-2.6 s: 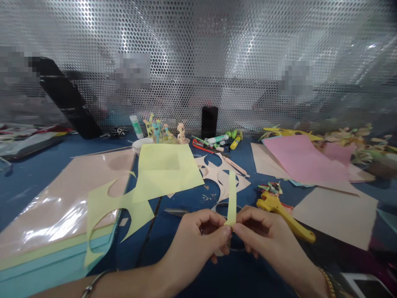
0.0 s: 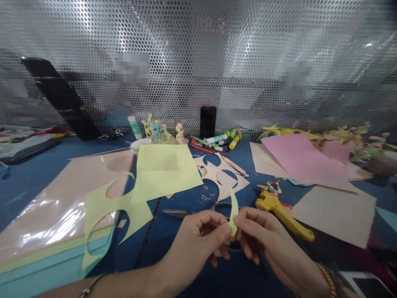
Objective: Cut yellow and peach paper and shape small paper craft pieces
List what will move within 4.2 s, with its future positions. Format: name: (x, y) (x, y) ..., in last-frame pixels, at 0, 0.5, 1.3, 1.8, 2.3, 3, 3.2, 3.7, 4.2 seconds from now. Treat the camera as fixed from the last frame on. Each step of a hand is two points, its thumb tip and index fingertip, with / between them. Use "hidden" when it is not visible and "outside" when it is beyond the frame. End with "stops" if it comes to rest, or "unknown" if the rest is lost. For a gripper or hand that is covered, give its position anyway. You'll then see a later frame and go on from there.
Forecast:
yellow paper strip: (234, 214) (233, 215) (233, 219) (230, 224) (230, 222) (230, 221) (231, 222) (230, 223) (225, 225)
left hand: (234, 225)/(232, 234) (232, 225)/(230, 234) (230, 227)/(226, 233) (229, 225)/(225, 231) (232, 228)/(229, 223) (223, 217)/(228, 230) (228, 224)/(228, 229) (224, 223)/(225, 229) (218, 210)/(225, 219)
right hand: (231, 216)/(239, 237) (229, 217)/(238, 238) (236, 213)/(242, 221) (233, 226)/(228, 226) (233, 221)/(234, 235) (233, 214)/(235, 227) (234, 216)/(236, 229) (233, 220)/(235, 231) (234, 216)/(237, 228)

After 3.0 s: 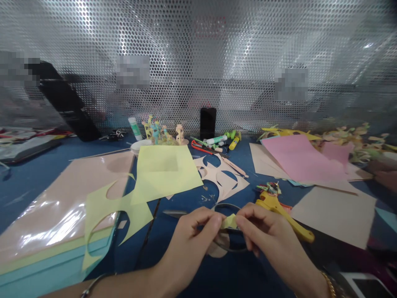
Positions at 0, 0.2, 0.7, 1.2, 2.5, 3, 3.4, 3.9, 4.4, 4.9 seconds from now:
yellow paper strip: (230, 222) (231, 223) (230, 223) (225, 225) (244, 226) (242, 221) (242, 222) (242, 219) (243, 222) (238, 217)
left hand: (223, 217)/(228, 231) (227, 224)/(227, 230) (224, 224)/(225, 230) (218, 211)/(225, 219) (224, 217)/(220, 226) (227, 220)/(223, 221) (226, 218)/(224, 225) (230, 219)/(226, 228) (231, 222)/(233, 217) (230, 224)/(231, 218)
right hand: (233, 215)/(234, 228) (234, 217)/(236, 230) (232, 221)/(235, 232) (234, 217)/(237, 229) (232, 222)/(233, 235) (230, 225)/(230, 234) (229, 225)/(229, 235) (228, 226)/(228, 232) (228, 228)/(232, 234) (230, 223)/(235, 228)

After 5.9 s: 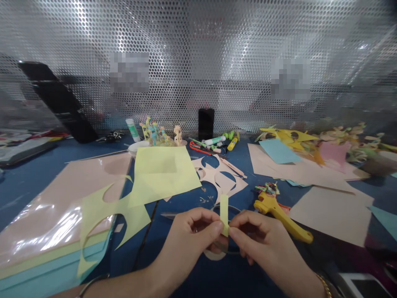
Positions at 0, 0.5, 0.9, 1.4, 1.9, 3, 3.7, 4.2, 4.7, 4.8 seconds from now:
yellow paper strip: (224, 217) (223, 219) (222, 219) (223, 218) (228, 229) (227, 225) stops
left hand: (224, 222)/(223, 229) (228, 223)/(222, 228) (226, 223)/(222, 233) (224, 237)/(230, 231) (229, 229)/(230, 231) (227, 223)/(228, 227) (226, 221)/(226, 228) (224, 220)/(223, 226) stops

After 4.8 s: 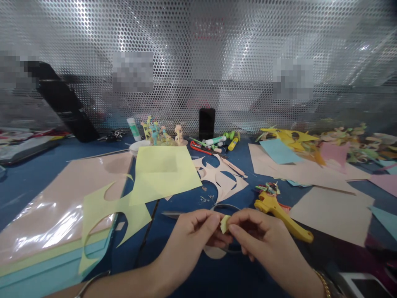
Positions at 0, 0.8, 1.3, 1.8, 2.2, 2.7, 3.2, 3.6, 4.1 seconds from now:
left hand: (224, 216)/(230, 224) (226, 221)/(227, 226) (222, 222)/(229, 213) (225, 221)/(221, 225) (228, 225)/(225, 222) (225, 213)/(228, 221) (227, 222)/(226, 230) (228, 227)/(226, 234) (228, 226)/(229, 224)
right hand: (229, 225)/(227, 231) (228, 221)/(231, 232) (229, 218)/(237, 236) (226, 220)/(232, 235) (226, 222)/(229, 233) stops

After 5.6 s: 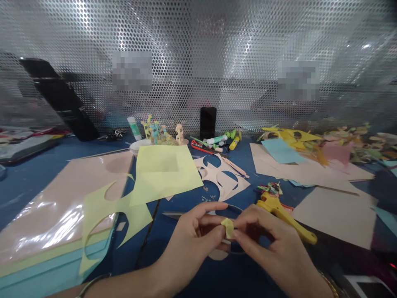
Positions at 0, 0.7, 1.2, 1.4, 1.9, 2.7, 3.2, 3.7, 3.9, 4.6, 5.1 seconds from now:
yellow paper strip: (228, 228) (230, 228) (232, 229) (232, 231) (232, 234) (229, 232) (228, 227) stops
left hand: (231, 228)/(227, 207) (227, 225)/(229, 222) (228, 228)/(231, 226) (228, 230)/(232, 227) (229, 234)/(235, 231) (229, 232)/(229, 217) (228, 229)/(226, 213) (229, 228)/(229, 223) (228, 228)/(228, 223) (230, 232)/(229, 227) (227, 228)/(226, 224)
right hand: (234, 229)/(234, 235) (233, 224)/(235, 232) (235, 223)/(241, 233) (235, 226)/(242, 235) (238, 234)/(242, 240) (226, 235)/(232, 229) (226, 229)/(229, 227) (227, 229)/(230, 228) (227, 229)/(227, 229) stops

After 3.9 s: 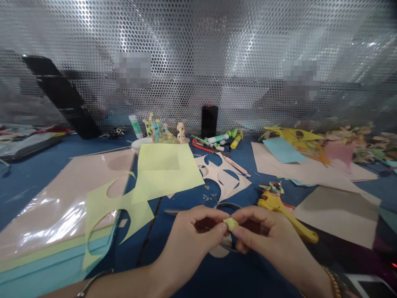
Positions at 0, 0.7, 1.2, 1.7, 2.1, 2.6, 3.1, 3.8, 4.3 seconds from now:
yellow paper strip: (231, 223) (231, 224) (229, 223) (228, 222) (230, 223) (232, 224) (234, 224) (239, 232) (241, 241)
left hand: (229, 225)/(230, 221) (231, 229)/(230, 225) (229, 226)/(227, 222) (228, 229)/(231, 218) (228, 231)/(234, 219) (227, 222)/(225, 229) (227, 222)/(225, 230) (229, 229)/(227, 239) (232, 234)/(228, 242)
right hand: (229, 227)/(229, 226) (228, 229)/(230, 227) (228, 227)/(228, 227) (229, 224)/(229, 226) (231, 221)/(231, 226) (233, 220)/(232, 223) (229, 228)/(225, 216) (227, 236)/(233, 232) (236, 231)/(237, 238)

